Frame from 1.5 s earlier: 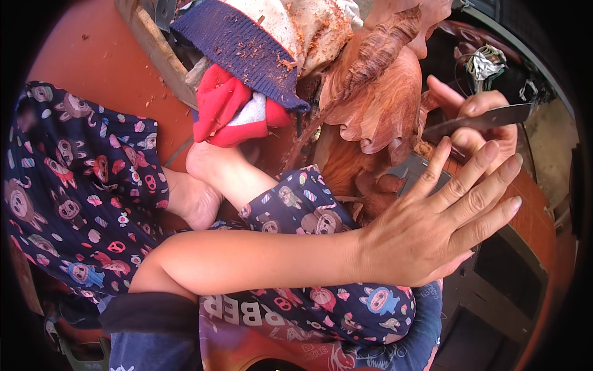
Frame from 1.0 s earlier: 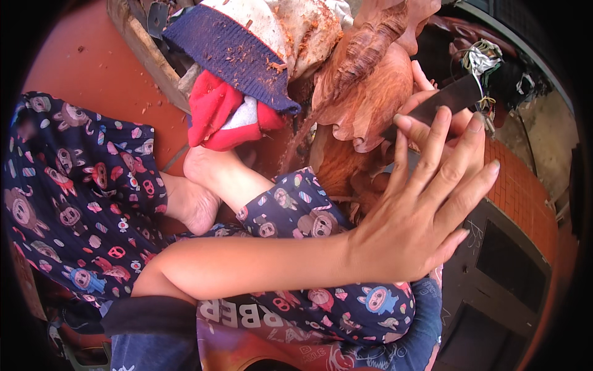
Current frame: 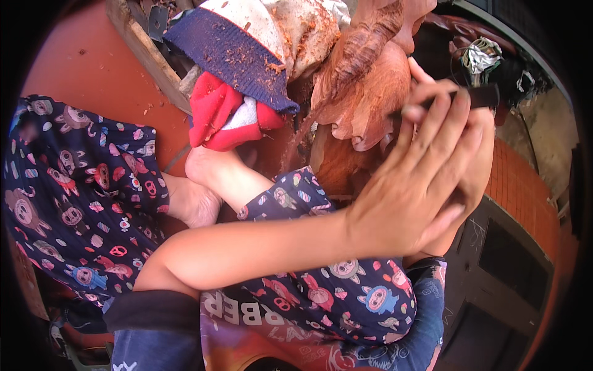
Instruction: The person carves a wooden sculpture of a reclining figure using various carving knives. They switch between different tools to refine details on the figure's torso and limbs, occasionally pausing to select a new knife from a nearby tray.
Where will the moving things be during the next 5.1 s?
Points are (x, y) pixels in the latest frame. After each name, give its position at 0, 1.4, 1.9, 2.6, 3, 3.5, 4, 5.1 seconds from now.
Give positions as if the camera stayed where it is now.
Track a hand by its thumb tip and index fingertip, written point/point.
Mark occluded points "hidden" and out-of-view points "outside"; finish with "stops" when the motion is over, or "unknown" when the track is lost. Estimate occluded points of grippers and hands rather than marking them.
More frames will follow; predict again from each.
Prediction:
flat steel scraper blade with angled tip: (454, 101) (501, 54) (454, 58) (450, 63) (436, 53) (434, 49) (429, 41) (437, 51)
right hand: (412, 122)/(404, 105) (494, 52)/(495, 33) (429, 72)/(429, 55) (412, 80)/(414, 56) (403, 79)/(396, 54) (399, 69)/(401, 57) (394, 61)/(394, 42) (399, 70)/(398, 49)

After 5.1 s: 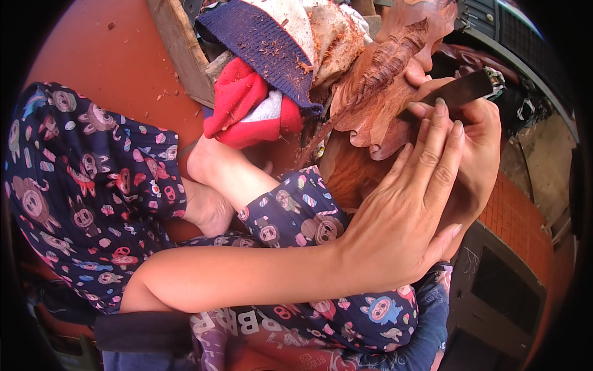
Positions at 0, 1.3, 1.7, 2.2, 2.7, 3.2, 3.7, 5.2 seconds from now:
flat steel scraper blade with angled tip: (448, 96) hidden outside outside outside outside outside hidden
right hand: (415, 113)/(416, 94) (404, 123)/(405, 104) (400, 122)/(404, 111) (399, 117)/(400, 108) (395, 116)/(395, 104) (400, 110)/(402, 100) (399, 110)/(402, 104) (437, 154)/(446, 137)

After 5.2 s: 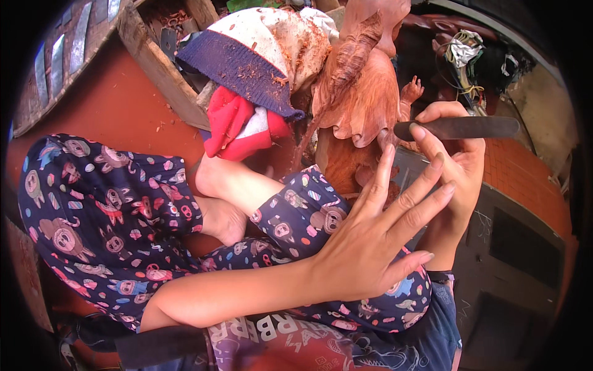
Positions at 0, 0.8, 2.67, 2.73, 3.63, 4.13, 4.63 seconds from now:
long steel scraper blade with rounded ends: (457, 128) (434, 117) (443, 89) (443, 86) (445, 82) (440, 90) (473, 142)
left hand: (418, 257)/(449, 188) (421, 229)/(432, 146) (436, 195)/(437, 106) (438, 193)/(440, 105) (440, 193)/(429, 96) (438, 201)/(429, 105) (431, 248)/(457, 165)
right hand: (415, 129)/(421, 111) (387, 115)/(387, 111) (393, 102)/(394, 98) (395, 96)/(397, 93) (393, 95)/(397, 89) (397, 96)/(396, 89) (439, 121)/(438, 122)

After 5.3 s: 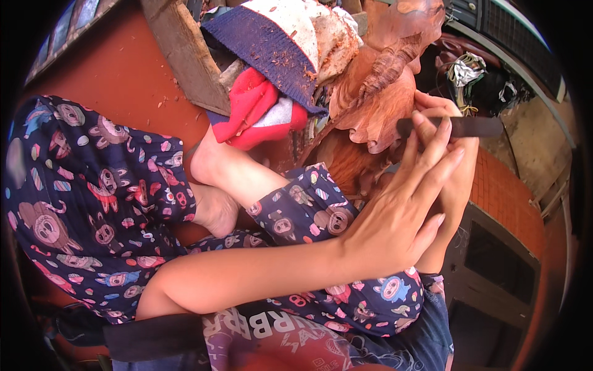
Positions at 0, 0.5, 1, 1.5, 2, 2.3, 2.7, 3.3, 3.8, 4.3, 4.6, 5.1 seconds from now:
long steel scraper blade with rounded ends: (450, 127) (443, 131) (431, 143) (450, 128) (436, 138) (435, 137) (448, 126) (444, 123) (438, 130) (459, 132) (443, 138) (438, 126)
left hand: (433, 223)/(454, 149) (424, 227)/(449, 147) (422, 235)/(441, 146) (429, 227)/(447, 136) (422, 229)/(439, 140) (421, 229)/(441, 142) (425, 222)/(448, 137) (423, 214)/(448, 133) (415, 220)/(447, 142) (412, 238)/(452, 183) (411, 223)/(446, 160) unknown
right hand: (405, 119)/(413, 115) (407, 116)/(410, 113) (400, 124)/(410, 108) (406, 121)/(410, 117) (402, 124)/(416, 100) (401, 127)/(407, 123) (407, 118)/(414, 112) (406, 114)/(410, 107) (407, 112)/(416, 90) (430, 127)/(430, 115) (408, 131)/(408, 128) (406, 119)/(407, 115)

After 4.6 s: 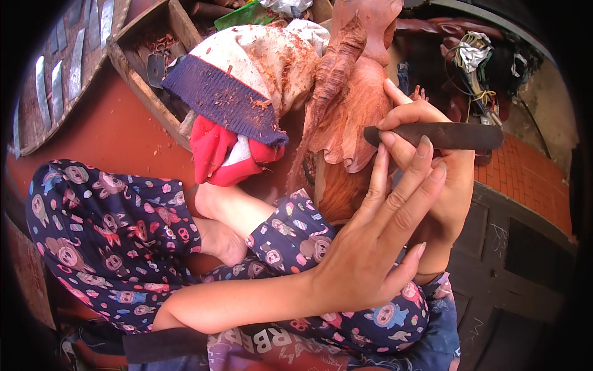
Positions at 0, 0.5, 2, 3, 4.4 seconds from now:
long steel scraper blade with rounded ends: (434, 135) (426, 122) (421, 111) (437, 99) (438, 112)
right hand: (387, 136)/(388, 133) (385, 122)/(386, 117) (392, 116)/(392, 113) (399, 112)/(400, 109) (394, 116)/(397, 112)

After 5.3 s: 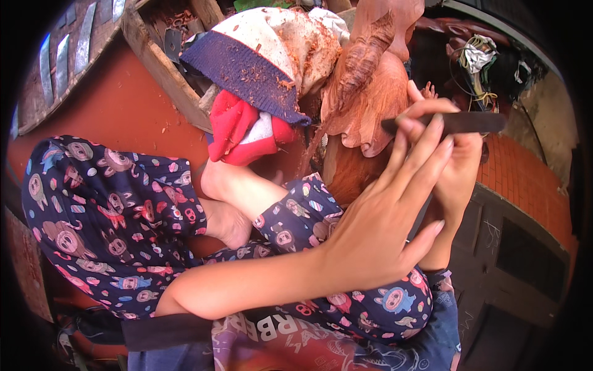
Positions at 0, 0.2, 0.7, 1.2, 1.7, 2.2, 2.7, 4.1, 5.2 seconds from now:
long steel scraper blade with rounded ends: (444, 123) (449, 107) (442, 108) (442, 122) (448, 105) (474, 124) (435, 98) (436, 110) (436, 104)
left hand: (430, 224)/(443, 139) (437, 212)/(448, 124) (433, 212)/(444, 123) (428, 217)/(442, 130) (433, 206)/(445, 117) (419, 253)/(463, 195) (433, 213)/(454, 138) (427, 210)/(450, 138) (430, 203)/(445, 124)
right hand: (406, 117)/(406, 108) (411, 108)/(410, 99) (405, 111)/(406, 104) (406, 113)/(406, 102) (409, 101)/(409, 85) (452, 111)/(457, 99) (399, 101)/(403, 98) (408, 107)/(408, 101) (404, 106)/(406, 104)

